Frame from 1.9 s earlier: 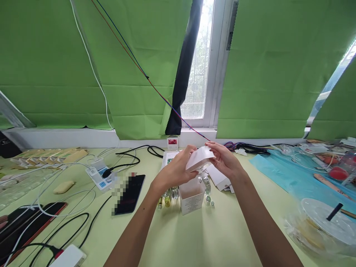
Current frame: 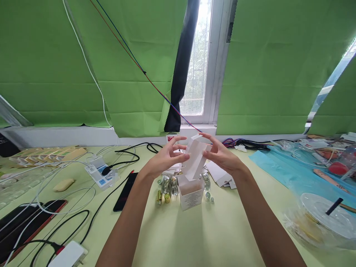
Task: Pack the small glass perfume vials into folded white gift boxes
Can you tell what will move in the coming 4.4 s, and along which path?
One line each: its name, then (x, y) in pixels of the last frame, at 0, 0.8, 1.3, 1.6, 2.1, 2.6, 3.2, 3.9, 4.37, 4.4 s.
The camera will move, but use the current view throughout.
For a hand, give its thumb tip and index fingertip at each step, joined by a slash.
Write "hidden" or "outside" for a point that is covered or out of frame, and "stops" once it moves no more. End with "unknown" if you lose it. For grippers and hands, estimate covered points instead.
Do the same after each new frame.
white folded paper box insert: (196, 156) (196, 157) (189, 148) (192, 151) stops
left hand: (190, 154)/(187, 140) (194, 150)/(189, 141) (189, 142)/(183, 142) (193, 145)/(187, 143) (189, 142)/(185, 143) stops
right hand: (202, 151)/(198, 135) (204, 146)/(198, 136) (193, 179)/(200, 126) (188, 176)/(193, 128) (190, 173)/(197, 126) stops

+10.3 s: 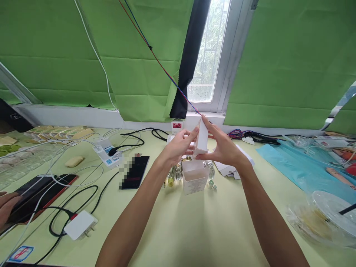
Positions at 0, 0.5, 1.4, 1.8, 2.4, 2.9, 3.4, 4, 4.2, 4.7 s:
left hand: (200, 125)/(196, 137) (201, 127)/(198, 137) (204, 149)/(196, 136) (203, 151)/(196, 137) (204, 153)/(197, 139) (206, 152)/(197, 143) (210, 154)/(198, 144) (215, 152)/(198, 143) (215, 152)/(198, 144) (216, 153)/(199, 147)
right hand: (195, 158)/(201, 115) (195, 157)/(202, 114) (198, 157)/(209, 108) (198, 157)/(208, 108) (199, 159)/(207, 111) (198, 158)/(208, 111) (200, 157)/(208, 113) (201, 157)/(211, 112) (202, 157)/(211, 114) (202, 157)/(209, 114)

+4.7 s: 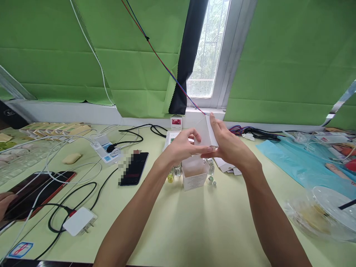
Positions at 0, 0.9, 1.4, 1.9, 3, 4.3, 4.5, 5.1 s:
white folded paper box insert: (207, 133) (207, 135) (206, 135) (207, 134) (217, 128) (225, 132) stops
left hand: (215, 149)/(198, 143) (214, 147)/(201, 148) (216, 146)/(199, 147) (215, 143)/(199, 145) (222, 154)/(207, 146) (226, 165)/(208, 155) (225, 165)/(209, 154) (228, 167)/(210, 148)
right hand: (202, 153)/(209, 109) (203, 154)/(208, 112) (202, 154)/(208, 112) (200, 155)/(210, 109) (221, 121)/(215, 110) (226, 132)/(224, 98) (226, 130)/(225, 97) (227, 126)/(227, 94)

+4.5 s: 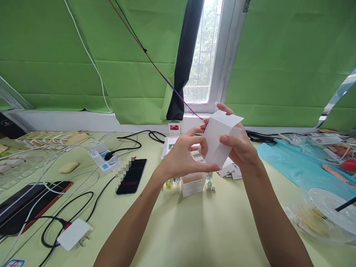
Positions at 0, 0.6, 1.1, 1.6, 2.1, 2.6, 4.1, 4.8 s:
white folded paper box insert: (220, 138) (221, 138) (224, 136) (228, 135) (230, 134) (230, 135) (211, 142) (202, 148)
open white gift box with printed text: (193, 183) (193, 183) (193, 183) (193, 183) (193, 183) (195, 180) (200, 177) (196, 191)
left hand: (221, 171)/(205, 160) (224, 173)/(206, 154) (217, 151)/(204, 149) (222, 152)/(210, 149) (182, 171)/(180, 174) (194, 184)/(188, 177) (203, 190)/(193, 157) (199, 190)/(188, 158)
right hand: (219, 137)/(218, 105) (220, 133)/(221, 103) (225, 127)/(226, 102) (231, 121)/(229, 103) (238, 120)/(232, 99) (237, 122)/(232, 99) (214, 123)/(209, 116) (197, 134)/(200, 122)

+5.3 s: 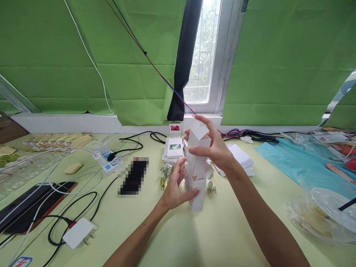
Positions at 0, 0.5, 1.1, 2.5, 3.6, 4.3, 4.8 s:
right hand: (189, 150)/(195, 118) (188, 159)/(190, 122) (186, 160)/(187, 124) (184, 161)/(185, 127) (183, 160)/(186, 126) (184, 156)/(187, 126) (184, 154)/(187, 127)

